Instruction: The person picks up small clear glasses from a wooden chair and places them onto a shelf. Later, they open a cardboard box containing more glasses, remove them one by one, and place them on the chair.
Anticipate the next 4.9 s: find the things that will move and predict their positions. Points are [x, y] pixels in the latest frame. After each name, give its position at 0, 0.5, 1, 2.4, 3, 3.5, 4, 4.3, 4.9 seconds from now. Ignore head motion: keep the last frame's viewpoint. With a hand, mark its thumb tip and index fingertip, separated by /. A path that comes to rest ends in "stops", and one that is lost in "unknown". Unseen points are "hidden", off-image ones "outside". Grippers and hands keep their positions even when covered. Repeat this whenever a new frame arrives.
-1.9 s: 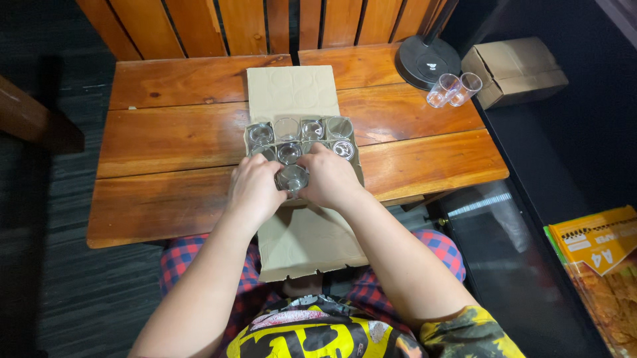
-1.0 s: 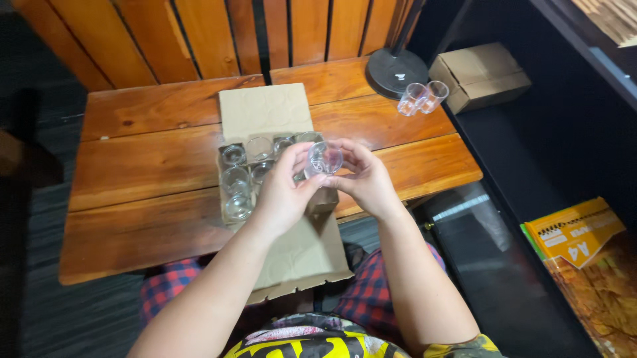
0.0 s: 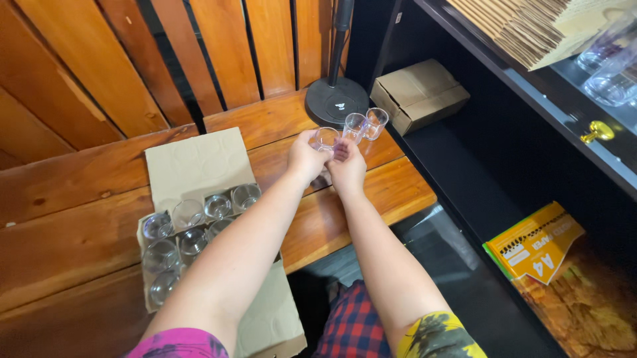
small clear glass: [325, 142] [330, 135] [333, 130] [301, 147] stops
small clear glass: [220, 230] [220, 230] [220, 230] hidden [221, 232] [223, 231] [225, 224] [254, 209] [299, 159]
left hand: [335, 154]/[321, 133] [337, 145]/[324, 128] [342, 141]/[325, 125] [231, 238]/[225, 219] [213, 256]/[201, 234] [219, 252]/[204, 230] [216, 254]/[199, 221] [251, 235]/[232, 201] [300, 176]/[287, 152]
right hand: [325, 155]/[336, 139] [332, 145]/[342, 137] [338, 139]/[345, 139] [231, 231]/[226, 217] [220, 256]/[224, 223] [222, 254]/[226, 223] [222, 250]/[226, 216] [258, 232]/[268, 194] [296, 174]/[308, 151]

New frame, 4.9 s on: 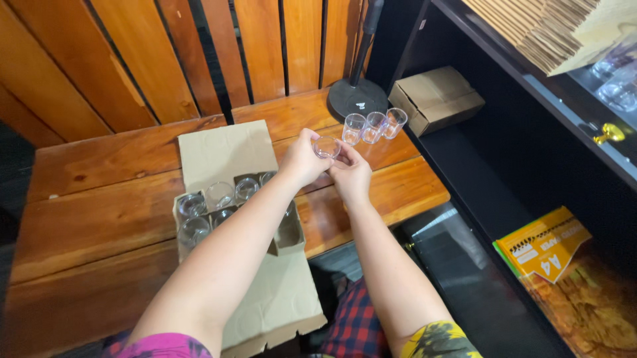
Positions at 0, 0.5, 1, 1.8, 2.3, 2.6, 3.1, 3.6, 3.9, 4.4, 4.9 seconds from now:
small clear glass: [325, 149] [332, 138] [332, 133] hidden hidden hidden hidden hidden hidden hidden hidden
small clear glass: [279, 208] [279, 208] [279, 208] [279, 208] [276, 209] [277, 209] [278, 212] [313, 195] [353, 184] [391, 170] [403, 144]
left hand: [329, 163]/[317, 141] [335, 148]/[325, 130] [334, 141]/[324, 124] [318, 160]/[306, 142] [269, 219]/[265, 201] [271, 222]/[267, 203] [264, 217]/[265, 203] [306, 197]/[294, 183] [353, 182]/[339, 185] [393, 186]/[378, 161] [395, 158]/[386, 142]
right hand: [323, 162]/[336, 141] [331, 148]/[343, 136] [333, 141]/[343, 139] [321, 157]/[329, 155] [280, 216]/[286, 193] [277, 227]/[283, 199] [273, 223]/[284, 202] [307, 203]/[327, 184] [348, 196]/[369, 170] [384, 185]/[395, 169] [393, 157]/[408, 142]

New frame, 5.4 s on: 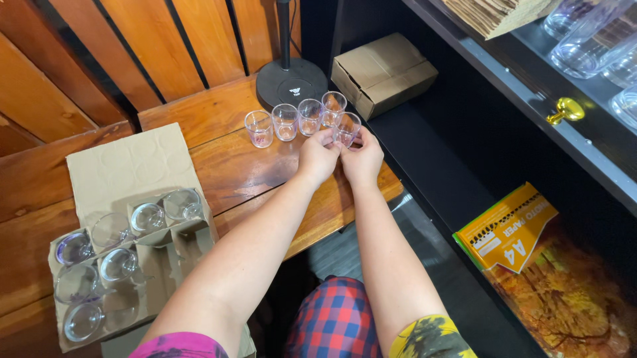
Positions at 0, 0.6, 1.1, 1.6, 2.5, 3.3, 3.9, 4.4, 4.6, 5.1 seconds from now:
small clear glass: [119, 266] [119, 266] [119, 266] [119, 266] [123, 268] [156, 245] [261, 187] [309, 138] [319, 139] [325, 136]
left hand: [341, 143]/[332, 130] [351, 152]/[346, 148] [311, 225]/[310, 208] [170, 299]/[163, 265] [107, 287]/[108, 269] [134, 260]/[150, 243] [275, 207]/[254, 175] [317, 159]/[301, 146] [321, 159]/[310, 141] [330, 151]/[316, 133]
right hand: [334, 144]/[353, 126] [340, 151]/[365, 136] [287, 211]/[297, 193] [143, 288]/[146, 265] [115, 296]/[126, 261] [146, 267]/[171, 219] [258, 213]/[275, 185] [314, 157]/[325, 139] [319, 157]/[331, 142] [329, 151]/[340, 138]

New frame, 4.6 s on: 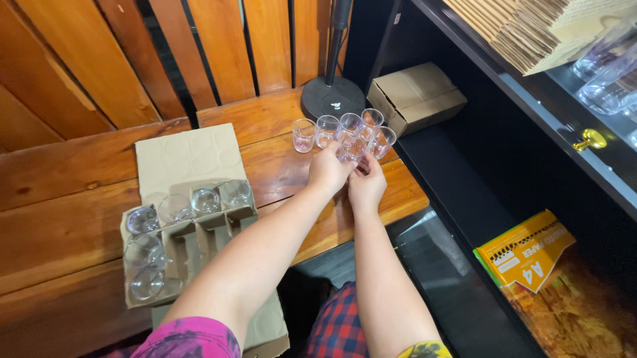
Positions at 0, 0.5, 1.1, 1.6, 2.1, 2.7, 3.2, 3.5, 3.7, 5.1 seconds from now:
small clear glass: [147, 283] [147, 283] [147, 283] [147, 283] [147, 283] [143, 286] [140, 289] [142, 286] [142, 289] [268, 179]
left hand: [353, 165]/[343, 148] [361, 158]/[349, 142] [364, 156]/[352, 151] [362, 157]/[354, 157] [317, 183]/[317, 175] [163, 265]/[148, 237] [131, 311]/[129, 281] [138, 304]/[134, 278] [141, 301]/[134, 279] [280, 189]/[272, 188]
right hand: [350, 164]/[362, 151] [359, 159]/[370, 148] [359, 153]/[370, 148] [358, 159]/[375, 155] [312, 182]/[317, 171] [170, 255]/[169, 245] [152, 306]/[142, 286] [151, 300]/[140, 282] [156, 293]/[138, 282] [267, 201]/[289, 173]

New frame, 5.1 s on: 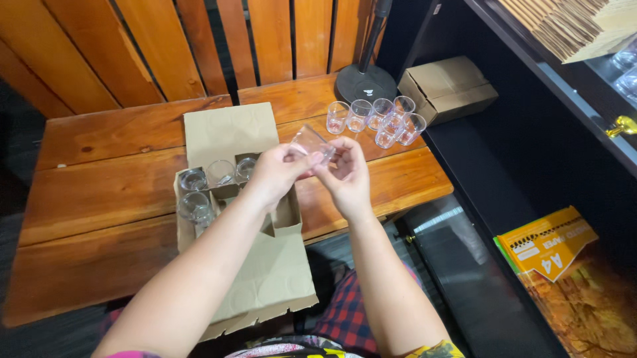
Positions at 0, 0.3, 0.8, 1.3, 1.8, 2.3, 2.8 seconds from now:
small clear glass: [314, 146] [339, 142] [357, 134] [369, 131] stops
left hand: [324, 155]/[316, 155] [347, 150]/[334, 135] [357, 153]/[350, 136] [368, 145]/[363, 130] [371, 144]/[364, 129] [370, 145]/[366, 142] [330, 193]/[324, 176]
right hand: [312, 165]/[333, 142] [346, 153]/[356, 137] [355, 148]/[367, 134] [367, 146]/[378, 135] [368, 144]/[378, 133] [379, 145]/[382, 141] [366, 154]/[367, 150]

